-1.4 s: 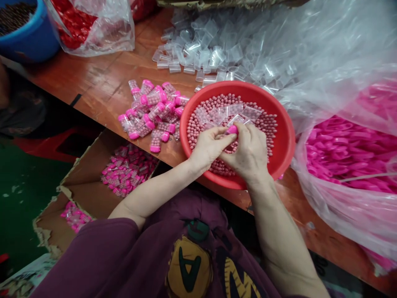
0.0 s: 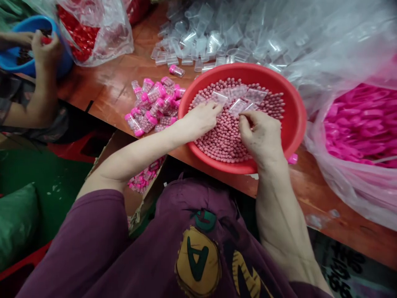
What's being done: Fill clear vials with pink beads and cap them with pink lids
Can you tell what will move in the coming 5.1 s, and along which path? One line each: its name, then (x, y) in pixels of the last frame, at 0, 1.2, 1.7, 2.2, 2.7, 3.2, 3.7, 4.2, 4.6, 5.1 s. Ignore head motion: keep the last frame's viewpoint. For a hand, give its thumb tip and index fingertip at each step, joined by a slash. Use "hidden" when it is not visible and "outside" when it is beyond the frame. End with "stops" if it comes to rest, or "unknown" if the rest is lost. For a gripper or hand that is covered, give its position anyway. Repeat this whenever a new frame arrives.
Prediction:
clear plastic vial: (220, 99) hidden (268, 136) (253, 140) (260, 144) (248, 146) (247, 137) (248, 142) (256, 154) (247, 147)
pink lid: (293, 158) (293, 158) (293, 158) (296, 155) (270, 133) (260, 135) (255, 129) (256, 136) (269, 154) (255, 146)
left hand: (212, 120)/(213, 123) (240, 141)/(245, 145) (264, 147)/(272, 134) (251, 149)/(269, 134) (269, 146)/(265, 146) (257, 134)/(257, 140) (261, 132)/(256, 134) (266, 139)/(262, 139) (283, 158)/(263, 155) (274, 150)/(258, 153)
right hand: (241, 119)/(233, 119) (321, 156)/(316, 151) (251, 161)/(255, 152) (296, 161)/(296, 150) (276, 139)/(271, 127) (269, 142)/(261, 134) (262, 134)/(259, 128) (263, 149)/(257, 143) (296, 114)/(245, 106) (255, 118)/(231, 109)

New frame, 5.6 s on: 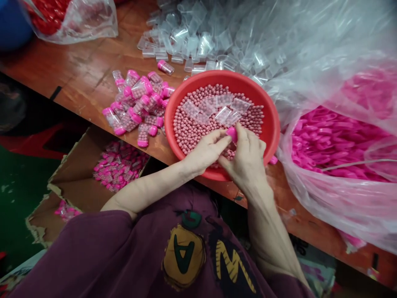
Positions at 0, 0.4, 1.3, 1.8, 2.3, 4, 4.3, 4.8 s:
clear plastic vial: (226, 138) (227, 146) hidden hidden hidden hidden hidden hidden
pink lid: (232, 132) (230, 143) hidden hidden hidden hidden hidden hidden
clear plastic vial: hidden hidden (210, 118) (231, 133) (251, 147) (239, 154) (236, 146) (235, 145)
left hand: (234, 136)/(235, 138) (236, 143)/(236, 140) (204, 126)/(212, 113) (209, 132)/(211, 135) (247, 158)/(256, 146) (246, 153)/(247, 150) (253, 139)/(245, 136) (252, 136)/(243, 134)
right hand: (218, 151)/(233, 123) (225, 149)/(232, 134) (212, 124)/(211, 115) (300, 156)/(301, 147) (260, 157)/(259, 151) (243, 154)/(241, 149) (287, 175)/(281, 168) (272, 178)/(267, 170)

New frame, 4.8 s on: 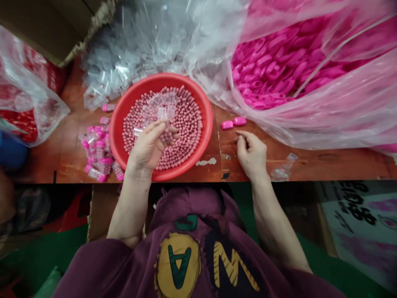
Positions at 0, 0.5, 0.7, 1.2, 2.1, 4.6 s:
clear plastic vial: (166, 135) (161, 129) (159, 126) (155, 126) (163, 130) (178, 125)
pink lid: (239, 121) (239, 121) (239, 121) (239, 121) (233, 113) hidden
left hand: (169, 120)/(169, 121) (157, 117)/(160, 117) (153, 114)/(158, 113) (151, 115)/(155, 115) (160, 116)/(162, 116) (182, 126)/(182, 118)
right hand: (240, 136)/(233, 131) (200, 150)/(196, 135) (219, 127)/(212, 117) (246, 102)/(245, 99) (235, 106)/(230, 104) (216, 116)/(214, 112)

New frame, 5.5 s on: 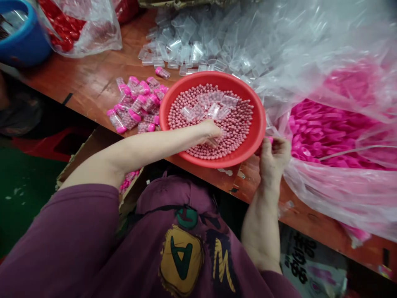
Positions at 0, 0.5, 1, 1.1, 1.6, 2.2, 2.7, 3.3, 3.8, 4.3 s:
clear plastic vial: (217, 137) (234, 131) (230, 142) (227, 142) (221, 137) (213, 131) (220, 133) (228, 137) (225, 136) (223, 137)
pink lid: (269, 140) (270, 155) (265, 151) (264, 150) (234, 142) (232, 146) hidden hidden hidden hidden
pink lid: hidden hidden hidden (259, 164) (259, 154) (261, 139) (235, 131) (237, 129) (232, 128) (230, 132)
left hand: (222, 137)/(226, 135) (235, 130)/(237, 123) (234, 137)/(230, 134) (236, 139)/(227, 134) (238, 141)/(218, 135) (230, 134)/(212, 128) (235, 139)/(220, 130) (229, 132)/(232, 132) (230, 130)/(230, 131) (232, 132)/(230, 130)
right hand: (265, 137)/(270, 140) (267, 152)/(270, 150) unknown

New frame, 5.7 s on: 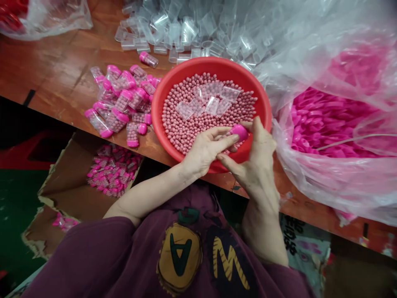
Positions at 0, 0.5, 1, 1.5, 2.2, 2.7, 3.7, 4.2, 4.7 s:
clear plastic vial: (231, 137) (226, 136) (166, 82) hidden hidden hidden hidden hidden hidden
pink lid: hidden hidden (222, 139) (220, 137) (264, 108) (277, 108) (223, 144) (223, 144) (214, 135)
pink lid: (239, 132) (234, 131) (174, 72) hidden hidden hidden hidden hidden hidden
clear plastic vial: hidden hidden hidden (197, 101) (209, 130) (238, 124) (214, 139) (213, 136) (205, 127)
left hand: (242, 132)/(236, 131) (248, 137)/(239, 136) (178, 69)/(181, 77) (185, 108)/(193, 109) (201, 135)/(206, 132) (235, 133)/(238, 125) (220, 126)/(219, 134) (217, 123)/(221, 134) (206, 113)/(213, 113)
right hand: (214, 154)/(247, 117) (216, 150)/(233, 124) (228, 125)/(227, 111) (221, 135)/(223, 134) (263, 113)/(260, 106) (274, 114)/(276, 107) (223, 140)/(219, 134) (225, 139)/(220, 137) (217, 140)/(218, 136)

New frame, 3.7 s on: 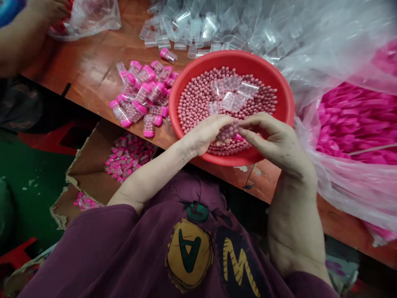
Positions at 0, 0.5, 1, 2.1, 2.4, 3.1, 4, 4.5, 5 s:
pink lid: (239, 137) (239, 137) (229, 132) (241, 115) (241, 116) (239, 117) (241, 117) (239, 125) hidden
clear plastic vial: (229, 132) (228, 130) (220, 121) (230, 120) (231, 123) (230, 125) (232, 122) (231, 129) hidden
left hand: (237, 119)/(235, 127) (234, 117)/(237, 128) (223, 106)/(229, 107) (243, 119)/(244, 115) (248, 121)/(247, 120) (249, 115)/(242, 120) (250, 117)/(243, 117) (246, 131)/(245, 124) (154, 49)/(146, 37)
right hand: (239, 132)/(235, 127) (241, 131)/(237, 130) (232, 136)/(233, 133) (247, 116)/(244, 112) (248, 118)/(242, 117) (252, 114)/(240, 113) (230, 129)/(245, 97) (224, 140)/(238, 115) (212, 116)/(218, 111)

